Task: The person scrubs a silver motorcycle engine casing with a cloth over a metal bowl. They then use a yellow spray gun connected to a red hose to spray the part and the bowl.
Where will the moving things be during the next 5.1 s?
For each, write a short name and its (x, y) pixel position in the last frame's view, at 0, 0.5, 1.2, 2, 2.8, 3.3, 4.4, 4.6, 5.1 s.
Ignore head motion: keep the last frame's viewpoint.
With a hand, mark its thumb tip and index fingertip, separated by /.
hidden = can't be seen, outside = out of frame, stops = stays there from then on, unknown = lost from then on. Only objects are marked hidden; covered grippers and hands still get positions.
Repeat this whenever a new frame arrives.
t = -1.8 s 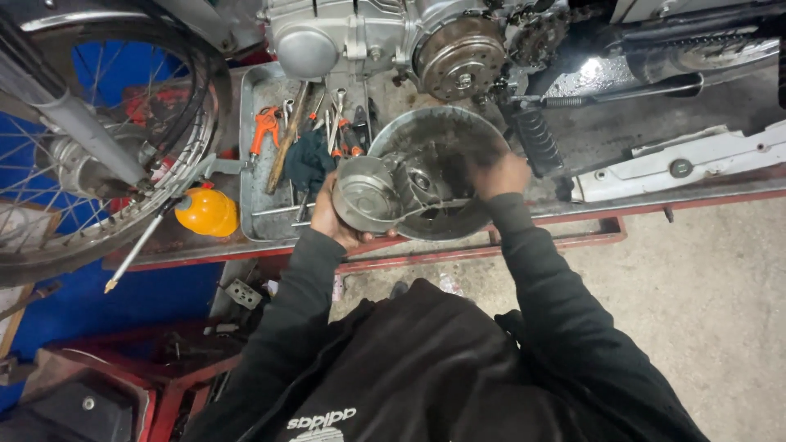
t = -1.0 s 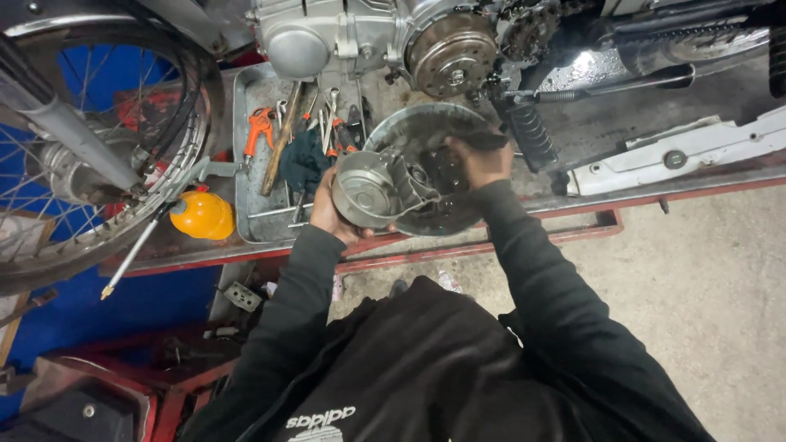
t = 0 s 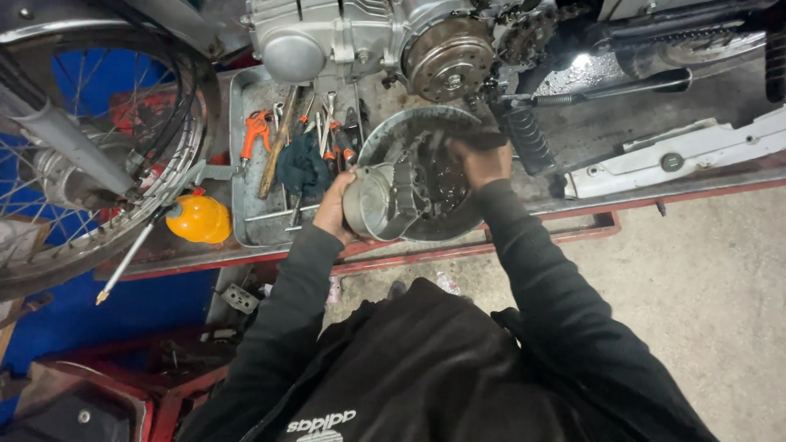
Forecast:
silver engine casing: (388, 194) (378, 188) (380, 185) (369, 186) (360, 182) (366, 180) (371, 188) (367, 187) (376, 178)
dark-handled cleaning brush: (464, 141) (468, 172) (445, 151) (444, 150) (470, 165) (440, 152) (436, 154) (442, 148) (460, 164)
left hand: (352, 168)/(369, 177) (342, 173)/(349, 166) (345, 172)/(357, 172) (345, 173)/(355, 175) (335, 175)/(346, 177) (336, 172)/(353, 175) (334, 181)/(347, 183) (337, 182)/(350, 184) (356, 178)/(365, 177)
right hand: (449, 144)/(460, 139) (462, 171)/(476, 162) (426, 163)/(429, 151) (431, 142)/(435, 142) (457, 168)/(473, 152) (426, 153)/(433, 141) (423, 156)/(430, 145) (418, 157)/(431, 146) (435, 159)/(466, 155)

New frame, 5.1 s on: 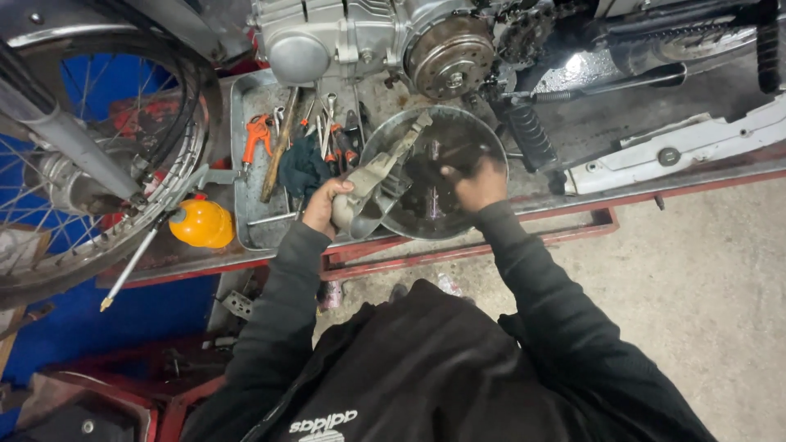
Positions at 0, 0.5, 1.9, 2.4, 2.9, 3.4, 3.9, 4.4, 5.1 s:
silver engine casing: (376, 182) (385, 174) (396, 171) (398, 175) (392, 175) (390, 179) (386, 181) (383, 181) (376, 184)
dark-handled cleaning brush: (458, 166) (470, 174) (472, 155) (467, 154) (464, 155) (465, 158) (459, 157) (463, 160) (451, 162)
left hand: (356, 182)/(365, 181) (365, 179)/(370, 177) (375, 189)/(390, 155) (379, 189)/(391, 156) (374, 190)/(385, 160) (369, 190)/(376, 170) (366, 183)/(374, 176) (365, 179)/(373, 179) (352, 175)/(361, 176)
right hand: (434, 161)/(464, 156) (467, 188)/(483, 173) (465, 152)/(487, 142) (451, 147)/(475, 135) (461, 156)/(479, 147) (447, 164)/(453, 155) (454, 164)/(449, 159) (446, 167)/(458, 160) (437, 169)/(442, 159)

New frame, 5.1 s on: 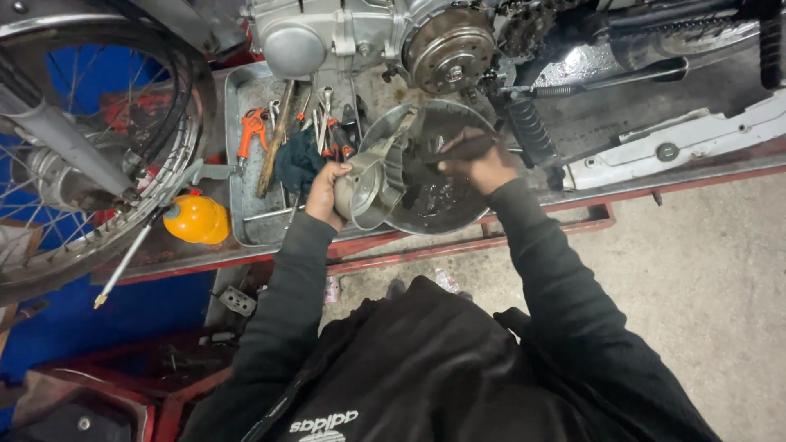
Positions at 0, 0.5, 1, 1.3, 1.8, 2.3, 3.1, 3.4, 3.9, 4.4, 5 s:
silver engine casing: (376, 177) (372, 182) (380, 189) (376, 189) (385, 194) (387, 198) (384, 193) (378, 193) (374, 190) (373, 186) (374, 180)
dark-handled cleaning brush: (452, 155) (445, 146) (459, 137) (457, 151) (470, 140) (468, 139) (467, 137) (451, 158) (451, 148) (448, 149) (457, 135)
left hand: (351, 168)/(360, 169) (340, 167)/(353, 169) (346, 175)/(362, 177) (345, 178)/(360, 179) (348, 186)/(371, 186) (352, 186)/(371, 188) (350, 177)/(371, 182) (349, 174)/(358, 171) (343, 169)/(352, 162) stops
right hand: (438, 162)/(444, 151) (430, 152)/(436, 143) (445, 130)/(472, 139) (440, 156)/(438, 156) (454, 132)/(462, 140) (450, 133)/(450, 138) (451, 138)/(459, 142) (444, 171)/(444, 158) (440, 154)/(446, 148) (436, 151)/(441, 146) (450, 140)/(461, 131)

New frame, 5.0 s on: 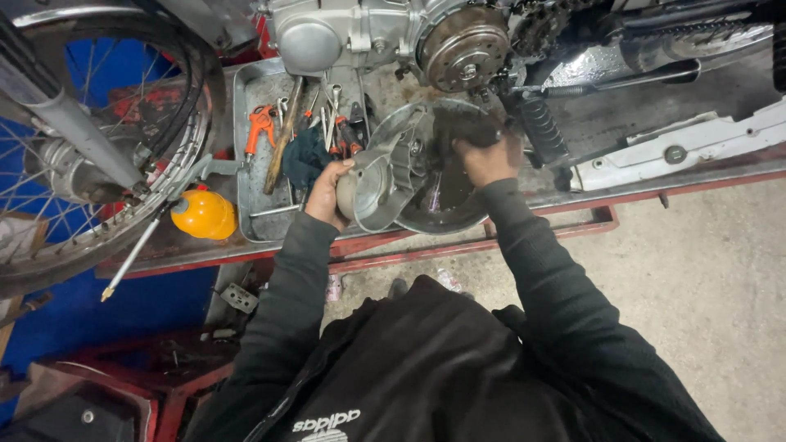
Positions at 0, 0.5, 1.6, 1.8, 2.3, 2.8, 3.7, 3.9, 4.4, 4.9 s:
silver engine casing: (381, 177) (383, 174) (436, 161) (436, 157) (440, 160) (440, 159) (406, 193) (401, 198) (401, 194) (446, 154)
dark-handled cleaning brush: (464, 133) (460, 160) (497, 184) (498, 187) (495, 197) (493, 196) (499, 202) stops
left hand: (354, 163)/(364, 161) (360, 167)/(367, 167) (453, 186)/(425, 143) (452, 181)/(422, 143) (458, 182)/(423, 143) (460, 190)/(424, 153) (357, 196)/(369, 182) (353, 197)/(363, 184) (355, 193)/(360, 185) (472, 199)/(437, 158)
right hand: (458, 138)/(469, 129) (449, 167)/(452, 161) (485, 187)/(492, 173) (482, 188)/(487, 176) (485, 197)/(478, 185) (487, 204)/(479, 195) (523, 195)/(515, 190) (527, 194)/(517, 190) (523, 197)/(514, 194) (526, 204)/(515, 200)

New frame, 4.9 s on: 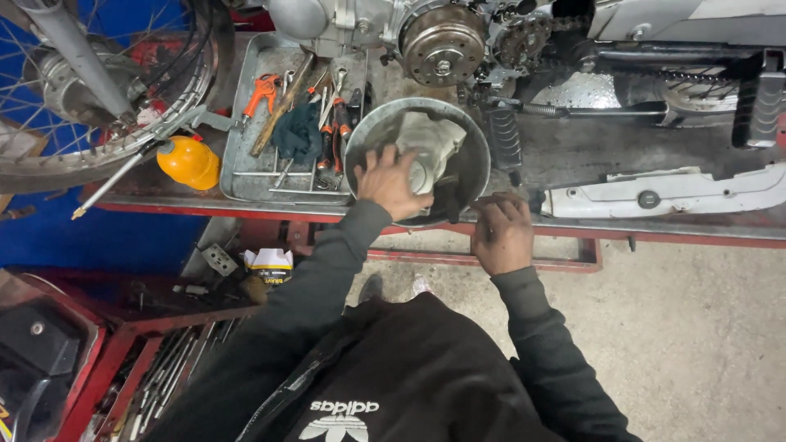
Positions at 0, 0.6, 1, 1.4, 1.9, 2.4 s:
silver engine casing: (424, 153) (416, 165) (409, 168) stops
left hand: (437, 200)/(415, 155) (404, 201)/(400, 167) (334, 195)/(325, 173) (183, 163)/(164, 145) (169, 148)/(165, 135) (202, 168)/(190, 154)
right hand: (485, 214)/(474, 208) (445, 203)/(453, 191) (412, 205)/(415, 198) (326, 202)/(322, 198) (309, 218)/(306, 214) (367, 244)/(364, 239)

